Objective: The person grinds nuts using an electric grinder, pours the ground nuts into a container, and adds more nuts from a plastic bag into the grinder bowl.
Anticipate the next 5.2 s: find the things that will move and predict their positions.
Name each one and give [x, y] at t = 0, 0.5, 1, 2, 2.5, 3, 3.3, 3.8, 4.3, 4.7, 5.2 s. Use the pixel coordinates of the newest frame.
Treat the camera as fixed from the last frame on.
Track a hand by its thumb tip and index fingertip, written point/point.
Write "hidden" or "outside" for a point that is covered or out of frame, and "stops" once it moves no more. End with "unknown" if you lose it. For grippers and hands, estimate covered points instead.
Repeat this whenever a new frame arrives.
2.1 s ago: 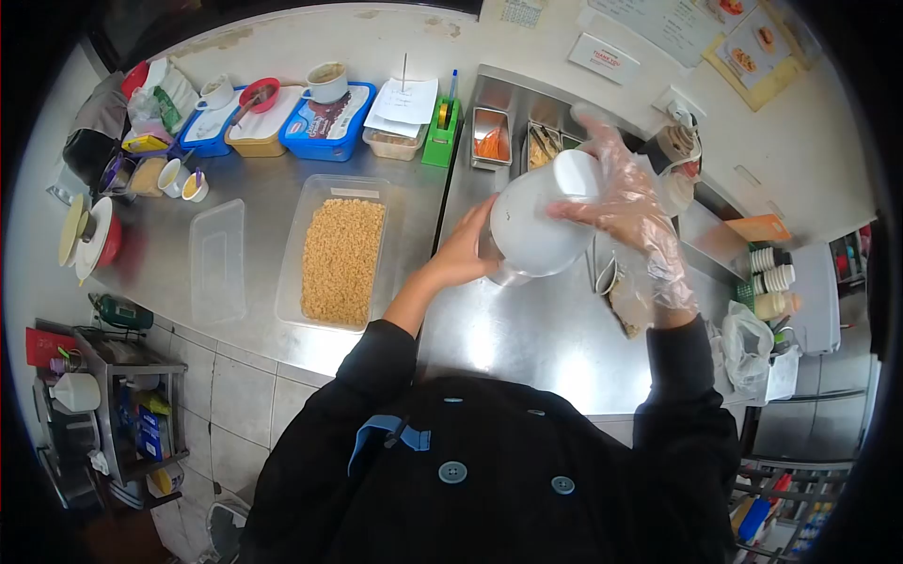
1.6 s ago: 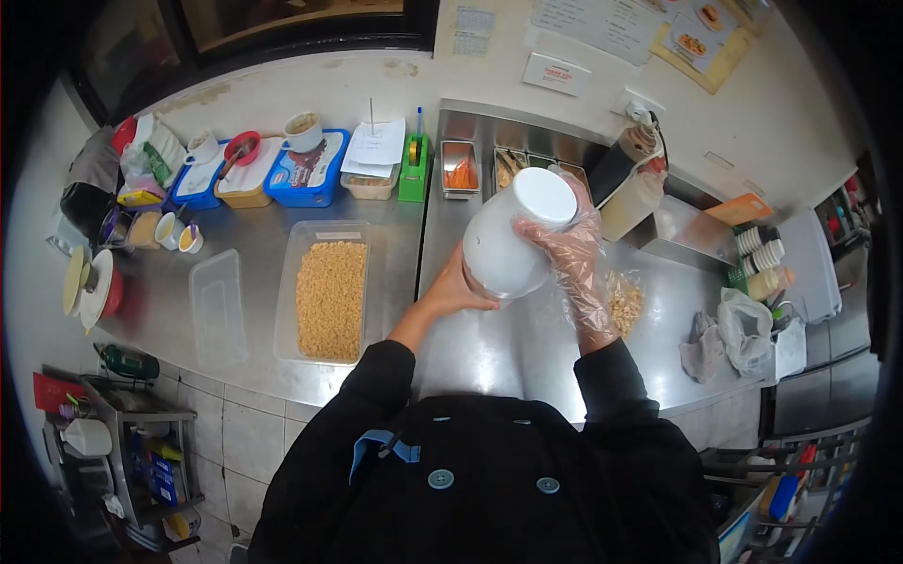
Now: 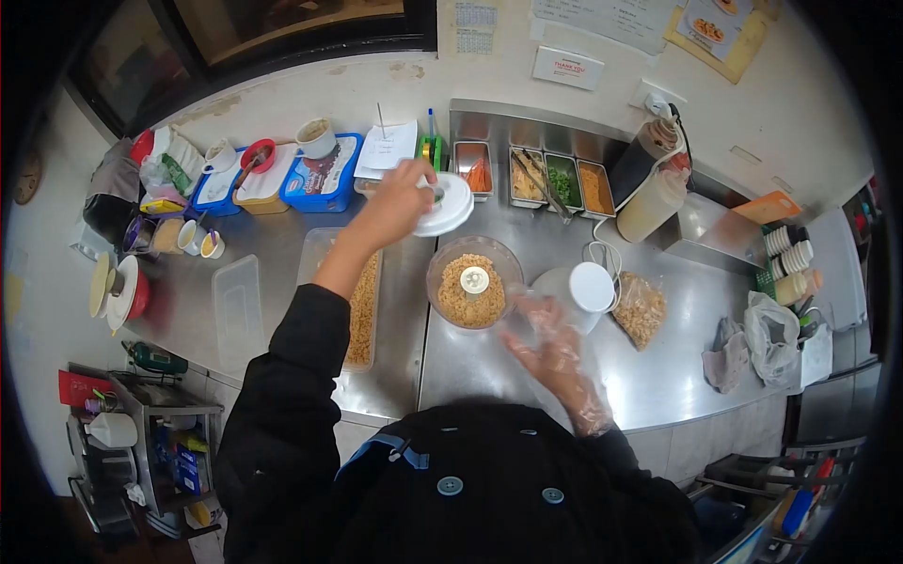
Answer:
round white grinder lid: [439, 203] [476, 270] [453, 279] stops
clear grinder bowl: [474, 283] [490, 339] [306, 322] [288, 305] [290, 287] [289, 284] [294, 286] [260, 288] [253, 300] [254, 298] [265, 293]
cream grinder blade shaft: [474, 281] [503, 341] [325, 317] [334, 292] [353, 270] [353, 267] [357, 271] [346, 265] [344, 318] [336, 285] [368, 274]
left hand: [425, 207]/[427, 205] [474, 280]/[474, 273] [250, 323]/[289, 289] [278, 299]/[250, 269] [288, 282]/[250, 244] [291, 281]/[250, 239] [295, 284]/[257, 241] [218, 292]/[230, 276] [215, 305]/[233, 295] [214, 306]/[227, 294] [232, 296]/[225, 271]
right hand: [507, 336]/[520, 300] [529, 389]/[527, 367] [375, 373]/[362, 331] [355, 292]/[353, 286] [367, 274]/[372, 266] [373, 274]/[371, 268] [375, 277]/[372, 271] [372, 267]/[379, 264] [364, 317]/[366, 312] [357, 283]/[357, 278] [389, 276]/[395, 274]

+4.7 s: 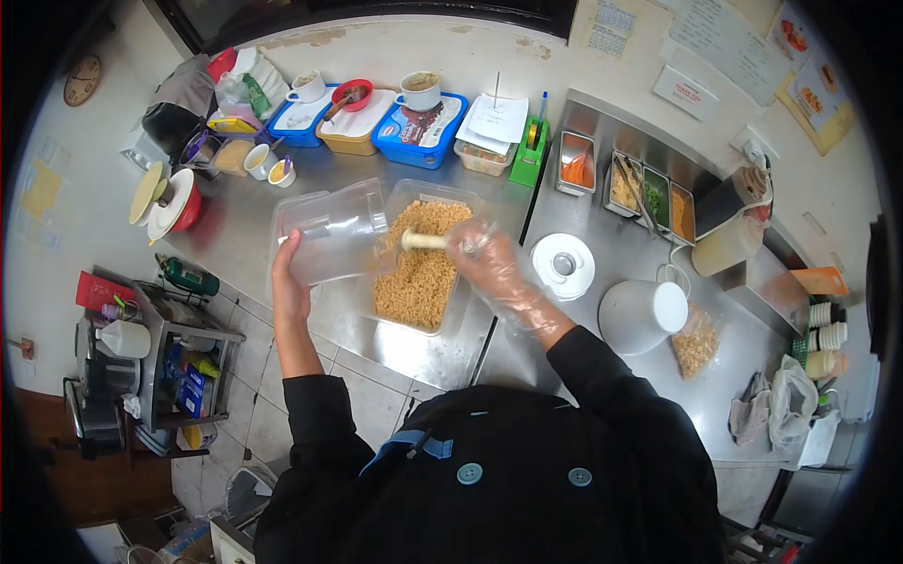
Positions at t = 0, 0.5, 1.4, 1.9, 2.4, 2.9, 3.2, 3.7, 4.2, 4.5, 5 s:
clear grinder bowl: [339, 234] [357, 230] [350, 222] [374, 242] [369, 235] [386, 226] [390, 214] [402, 240] [460, 276] [482, 306] [564, 335]
cream grinder blade shaft: [429, 241] [463, 238] [424, 221] [391, 244] [401, 240] [449, 244] [453, 242] [437, 247] [466, 290] [518, 316] [567, 340]
left hand: [289, 232]/[303, 224] [318, 226]/[308, 199] [279, 223]/[318, 198] [297, 227]/[334, 198] [293, 222]/[326, 199] [385, 239]/[355, 165] [387, 236]/[351, 156] [330, 242]/[379, 225] [393, 256]/[459, 250] [431, 277]/[481, 274] [517, 309]/[518, 294]
right hand: [453, 245]/[455, 240] [486, 245]/[491, 245] [468, 232]/[477, 227] [422, 241]/[434, 237] [433, 237]/[447, 235] [470, 244]/[477, 241] [470, 246]/[477, 239] [491, 258]/[488, 246] [499, 320]/[458, 300] [518, 338]/[497, 295] [616, 338]/[612, 322]

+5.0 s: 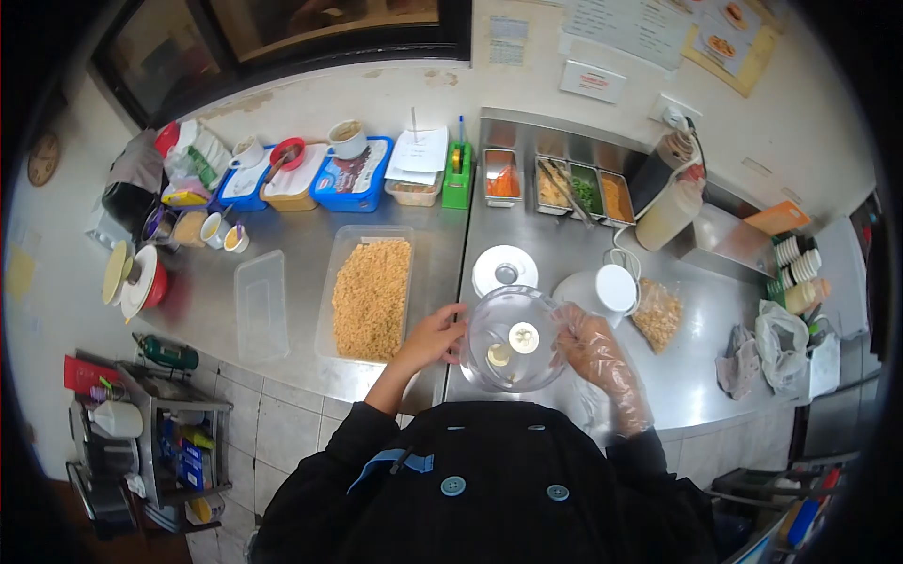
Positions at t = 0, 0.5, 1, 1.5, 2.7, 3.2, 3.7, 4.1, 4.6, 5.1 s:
clear grinder bowl: [512, 338] [530, 320] stops
cream grinder blade shaft: [516, 343] [531, 319] stops
clear plastic nut bag: [656, 314] [656, 314] [669, 318] [698, 325] [539, 302] [528, 317] [536, 327] [534, 334] [535, 325] [535, 323]
left hand: [465, 324]/[465, 311] [482, 251]/[482, 242] [661, 315]/[681, 281] [716, 303]/[716, 300] [499, 337]/[515, 331] [501, 315]/[498, 280] [497, 299]/[499, 291] [496, 304]/[487, 294] [465, 298]/[466, 292] [492, 316]/[483, 301]
right hand: [562, 330]/[555, 315] [675, 286]/[680, 268] [693, 290]/[691, 285] [735, 306]/[732, 299] [549, 332]/[541, 286] [545, 344]/[531, 308] [559, 348]/[558, 321] [577, 356]/[586, 346] [606, 328]/[607, 317] [592, 318]/[593, 316]

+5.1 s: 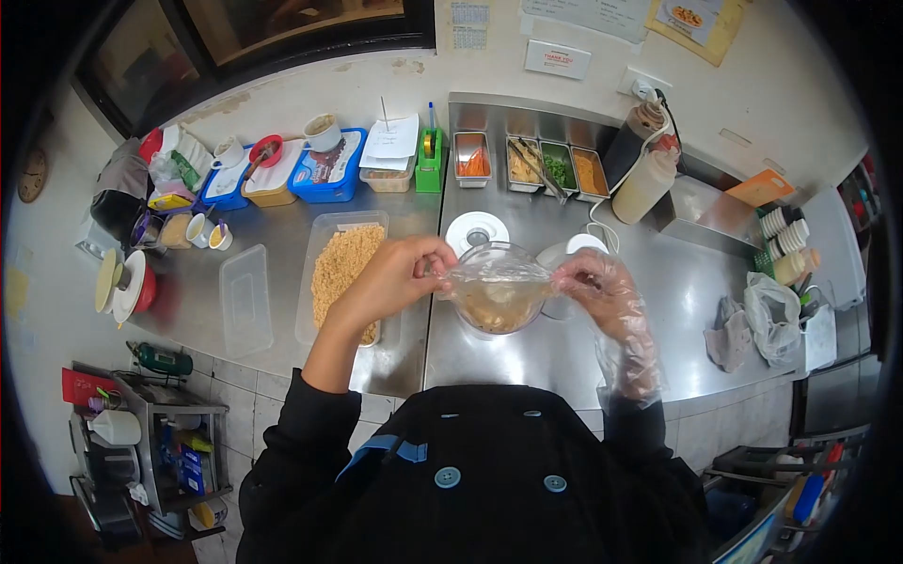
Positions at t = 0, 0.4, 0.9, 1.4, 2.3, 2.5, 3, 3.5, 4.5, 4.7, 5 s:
clear plastic nut bag: [499, 289] [502, 280] [502, 269] [509, 284] [521, 294] [539, 300] [566, 268] [564, 244] [562, 231] [557, 252] [518, 276]
left hand: [455, 284]/[445, 270] [463, 280]/[456, 271] [463, 252]/[455, 245] [519, 282]/[515, 245] [477, 290]/[488, 287] [479, 300]/[482, 289] [480, 313]/[476, 295] [481, 315]/[477, 297] outside [505, 302]/[515, 200] [478, 308]/[481, 288]
right hand: [558, 282]/[559, 279] [560, 272]/[557, 262] [562, 271]/[564, 258] [512, 281]/[512, 251] [564, 281]/[557, 277] [573, 277]/[570, 275] [597, 272]/[591, 258] [584, 282]/[574, 264] [621, 279]/[600, 260] [598, 285]/[595, 261] [558, 287]/[560, 265]

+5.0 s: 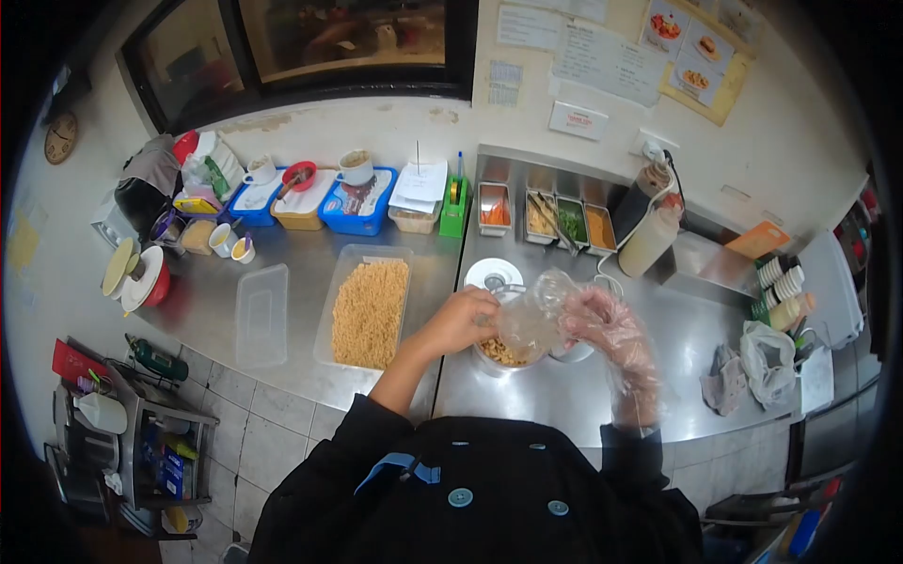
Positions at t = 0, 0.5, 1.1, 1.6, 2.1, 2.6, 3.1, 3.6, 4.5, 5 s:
clear plastic nut bag: [536, 313] [523, 317] [522, 315] [518, 309] [525, 292] [516, 250] [516, 260] [504, 250] [511, 290] [512, 290]
left hand: [496, 341]/[500, 324] [499, 340]/[495, 318] [494, 338]/[491, 318] [496, 340]/[493, 303] [504, 323]/[503, 293] [503, 307]/[502, 285] [514, 288]/[510, 265] [520, 267]/[518, 254] [501, 266]/[506, 268] [508, 278]/[507, 278]
right hand: [572, 322]/[575, 304] [550, 334]/[553, 308] [576, 307]/[577, 303] [572, 312]/[573, 299] [578, 285]/[579, 275] [573, 235]/[571, 228] [559, 253]/[562, 245] [551, 273]/[552, 233] [528, 278]/[532, 273] [539, 275]/[535, 270]

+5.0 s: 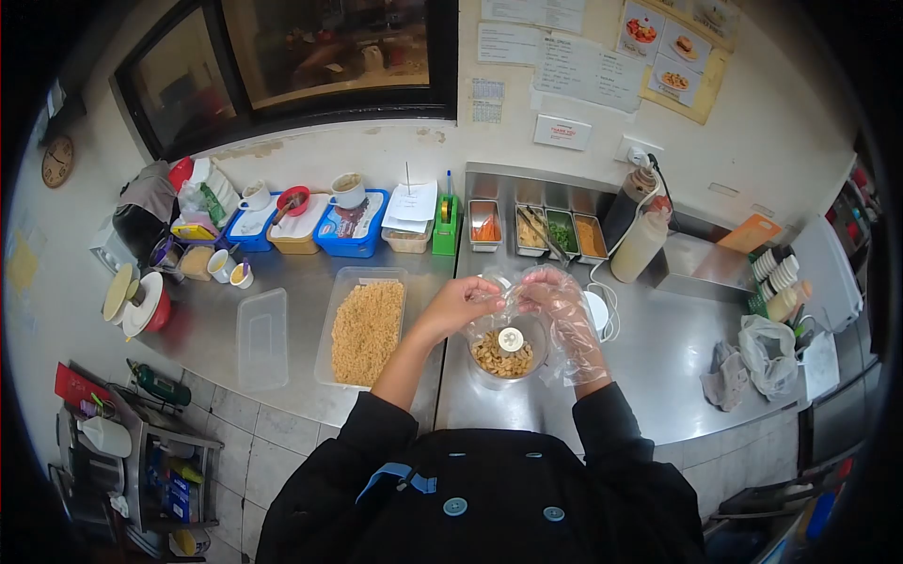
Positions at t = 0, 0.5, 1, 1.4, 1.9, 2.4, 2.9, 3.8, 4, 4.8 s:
clear plastic nut bag: [504, 303] [502, 304] [517, 306] [522, 303] [501, 297] [509, 294] [501, 293] [492, 305] [493, 303] [500, 309]
left hand: [499, 292]/[499, 291] [498, 285]/[494, 291] [507, 289]/[505, 285] [512, 294]/[509, 286] [481, 276]/[483, 274] [491, 275]/[493, 275] [467, 259]/[476, 254] [491, 291]/[486, 274] [484, 282]/[487, 274] [492, 300]/[490, 287]
right hand: [528, 287]/[525, 282] [517, 295]/[516, 295] [531, 315]/[529, 308] [524, 312]/[526, 300] [518, 287]/[516, 283] [528, 268]/[520, 259] [508, 293]/[509, 275] [507, 286]/[511, 271] [509, 286]/[512, 273] [514, 290]/[511, 280]

